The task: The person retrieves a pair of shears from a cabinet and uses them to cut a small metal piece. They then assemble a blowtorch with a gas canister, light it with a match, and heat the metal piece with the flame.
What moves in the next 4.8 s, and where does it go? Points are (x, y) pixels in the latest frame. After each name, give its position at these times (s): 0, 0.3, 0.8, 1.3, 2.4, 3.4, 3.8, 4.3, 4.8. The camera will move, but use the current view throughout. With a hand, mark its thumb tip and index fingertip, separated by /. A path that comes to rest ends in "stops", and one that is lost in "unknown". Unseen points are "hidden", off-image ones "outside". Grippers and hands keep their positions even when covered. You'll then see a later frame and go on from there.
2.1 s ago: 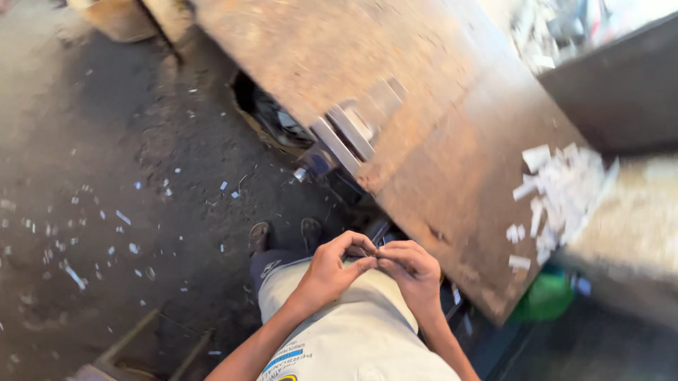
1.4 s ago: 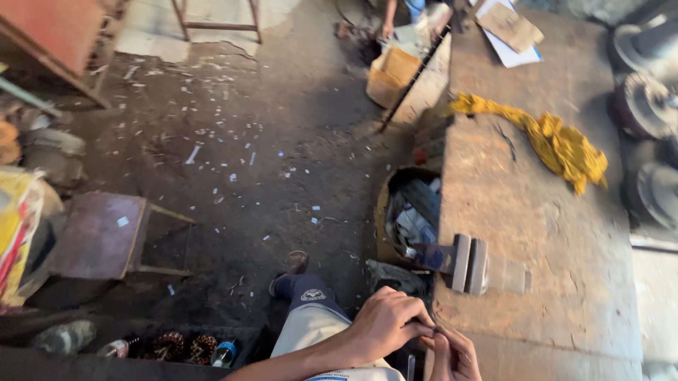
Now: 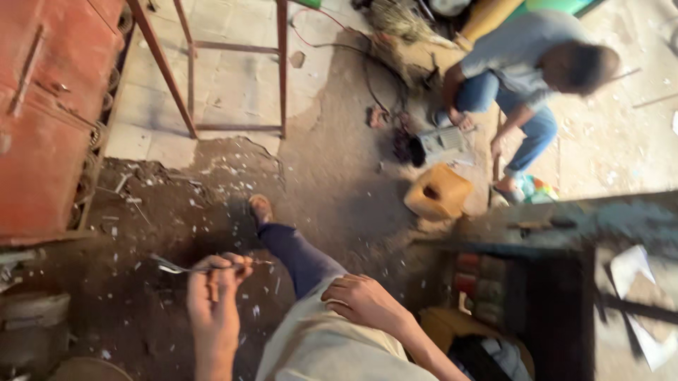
thin dark wire piece with copper end: (201, 268) (24, 114) outside outside hidden hidden outside outside outside
square-topped metal stool: (228, 48) (228, 48) (228, 48) outside outside stops
left hand: (227, 270)/(226, 262) (67, 111)/(60, 109) outside outside outside outside outside outside outside
right hand: (326, 307)/(324, 299) (244, 117)/(243, 110) outside outside outside outside outside outside outside

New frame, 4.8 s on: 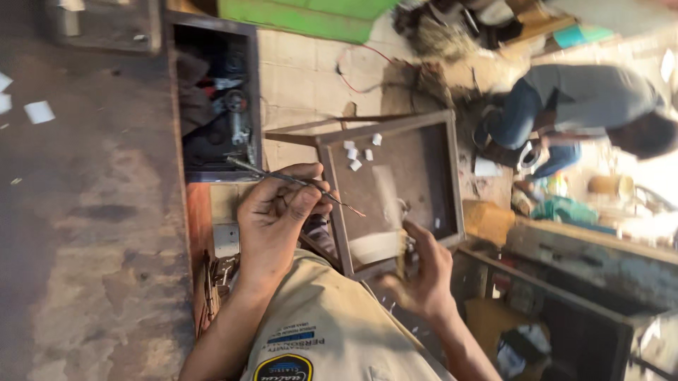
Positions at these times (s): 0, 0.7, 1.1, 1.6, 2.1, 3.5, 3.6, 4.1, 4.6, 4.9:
large brass-handled shears: (398, 231) (409, 243) (409, 251) (416, 257) (421, 261) (422, 269) (423, 269) (422, 266) (458, 246) (409, 225)
thin dark wire piece with copper end: (295, 181) (323, 201) (320, 210) (312, 229) (327, 228) (302, 233) (299, 234) (310, 223) (345, 223) (341, 221)
left hand: (313, 193)/(313, 171) (352, 220)/(343, 207) (348, 227)/(339, 217) (343, 253)/(336, 228) (364, 251)/(361, 239) (349, 260)/(350, 247) (349, 261)/(349, 247) (360, 257)/(364, 248) (358, 237)/(362, 227) (362, 230)/(360, 218)
right hand: (374, 279)/(404, 225) (382, 269)/(440, 212) (380, 276)/(439, 218) (405, 266)/(449, 222) (408, 266)/(450, 225) (410, 285)/(455, 233) (415, 279)/(456, 230) (426, 266)/(457, 231) (424, 268)/(463, 221) (379, 254)/(413, 209)

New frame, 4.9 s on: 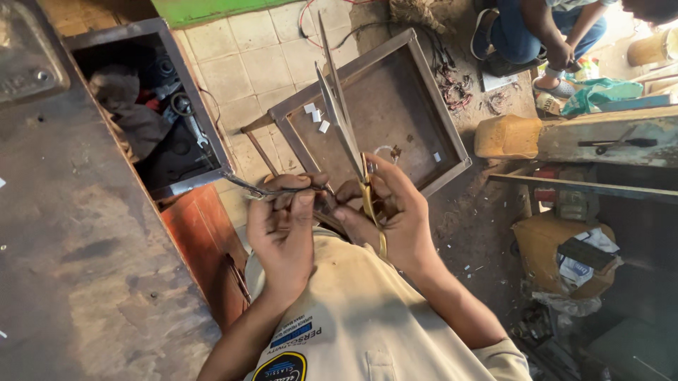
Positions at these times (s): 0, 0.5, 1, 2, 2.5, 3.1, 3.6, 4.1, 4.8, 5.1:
large brass-handled shears: (364, 173) (354, 160) (330, 179) (382, 190) (345, 199) (291, 150) (415, 174) (611, 296) outside outside
thin dark wire piece with copper end: (282, 192) (285, 183) (298, 207) (306, 194) (295, 177) (271, 217) (354, 223) (568, 304) outside outside
left hand: (307, 194)/(303, 182) (310, 202)/(310, 179) (310, 207)/(315, 213) (301, 215)/(307, 194) (302, 234)/(306, 215) (276, 227)/(276, 220) (362, 227)/(356, 216) (564, 303)/(567, 297) outside outside
right hand: (340, 212)/(364, 154) (352, 200)/(356, 149) (335, 200)/(338, 154) (358, 230)/(392, 156) (350, 199)/(352, 161) (280, 212)/(285, 149) (387, 220)/(406, 167) (585, 306)/(607, 279) outside outside

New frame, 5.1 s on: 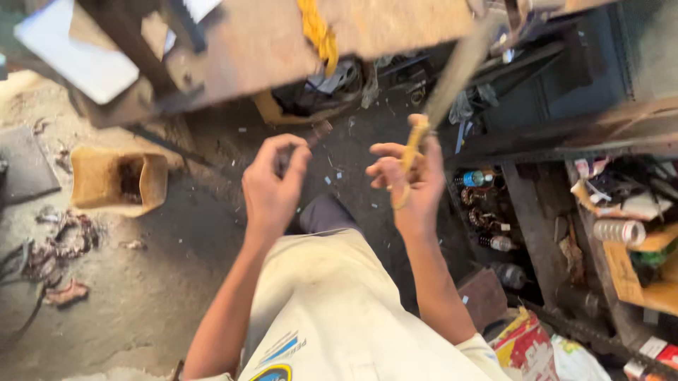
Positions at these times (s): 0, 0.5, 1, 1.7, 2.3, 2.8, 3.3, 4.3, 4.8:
large brass-handled shears: (422, 125) outside outside outside outside outside outside outside outside
thin dark wire piece with copper end: (305, 143) (285, 81) (267, 27) stops
left hand: (300, 156)/(297, 150) outside outside outside outside outside outside outside outside
right hand: (386, 162)/(411, 127) outside outside outside outside outside outside outside outside

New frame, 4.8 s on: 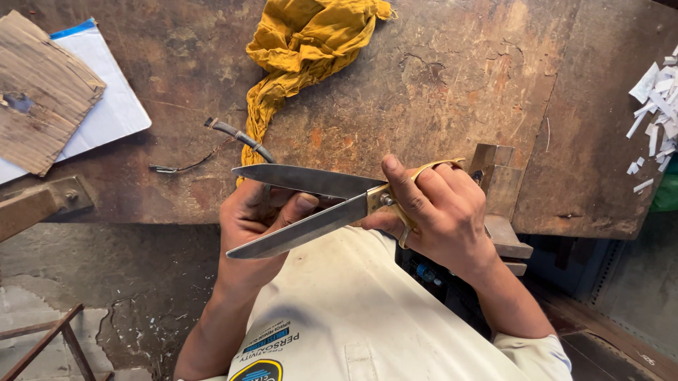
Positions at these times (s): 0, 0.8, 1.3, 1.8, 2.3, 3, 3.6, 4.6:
large brass-handled shears: (377, 199) (379, 203) (379, 202) (376, 213) (376, 221) (385, 215) (378, 221) (370, 208)
black sleeved forked wire piece: (261, 150) (249, 165) (261, 169) (261, 167) (252, 180) (258, 185) (243, 193) (241, 166)
left hand: (307, 201)/(308, 184) (304, 212)/(301, 194) (311, 225)/(305, 206) (304, 218)/(303, 205) (301, 229)/(300, 218) (294, 236)/(298, 212) (299, 230)/(293, 217) (297, 216)/(292, 199)
right hand: (366, 225)/(387, 157) (369, 229)/(384, 164) (378, 215)/(384, 164) (369, 235)/(382, 172) (375, 238)/(380, 176) (383, 225)/(389, 172) (375, 241)/(381, 176) (365, 244)/(367, 169)

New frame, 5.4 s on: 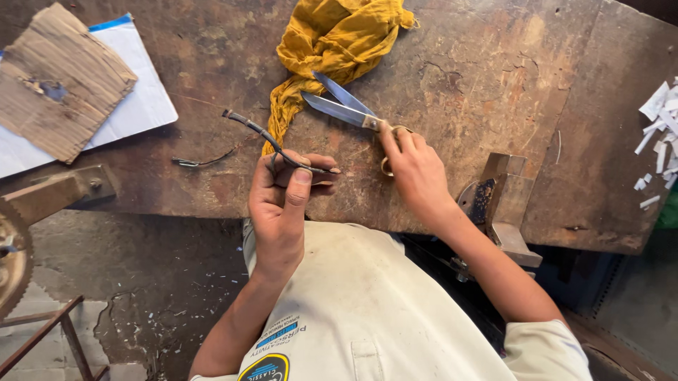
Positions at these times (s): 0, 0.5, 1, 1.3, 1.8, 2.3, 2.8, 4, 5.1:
large brass-handled shears: (371, 123) (371, 122) (371, 122) (371, 122) (371, 122) (373, 121) (375, 133) (388, 184) (382, 152)
black sleeved forked wire piece: (276, 146) (301, 141) (316, 149) (341, 136) (371, 187) (335, 162) (332, 151) hidden (345, 199)
left hand: (301, 173)/(302, 162) (324, 173)/(312, 158) (338, 183)/(333, 152) (336, 240)/(351, 214) (363, 198)/(364, 184) (335, 172)/(345, 163) (331, 177)/(325, 155) (331, 208)/(332, 191) (337, 212)/(333, 198)
right hand: (397, 163)/(384, 121) (347, 188)/(348, 176) (357, 182)/(355, 171) (373, 172)/(373, 161) (390, 185)/(382, 172) (387, 151)/(393, 118) (394, 175)/(392, 136) (367, 212)/(395, 160) (355, 199)/(351, 191)

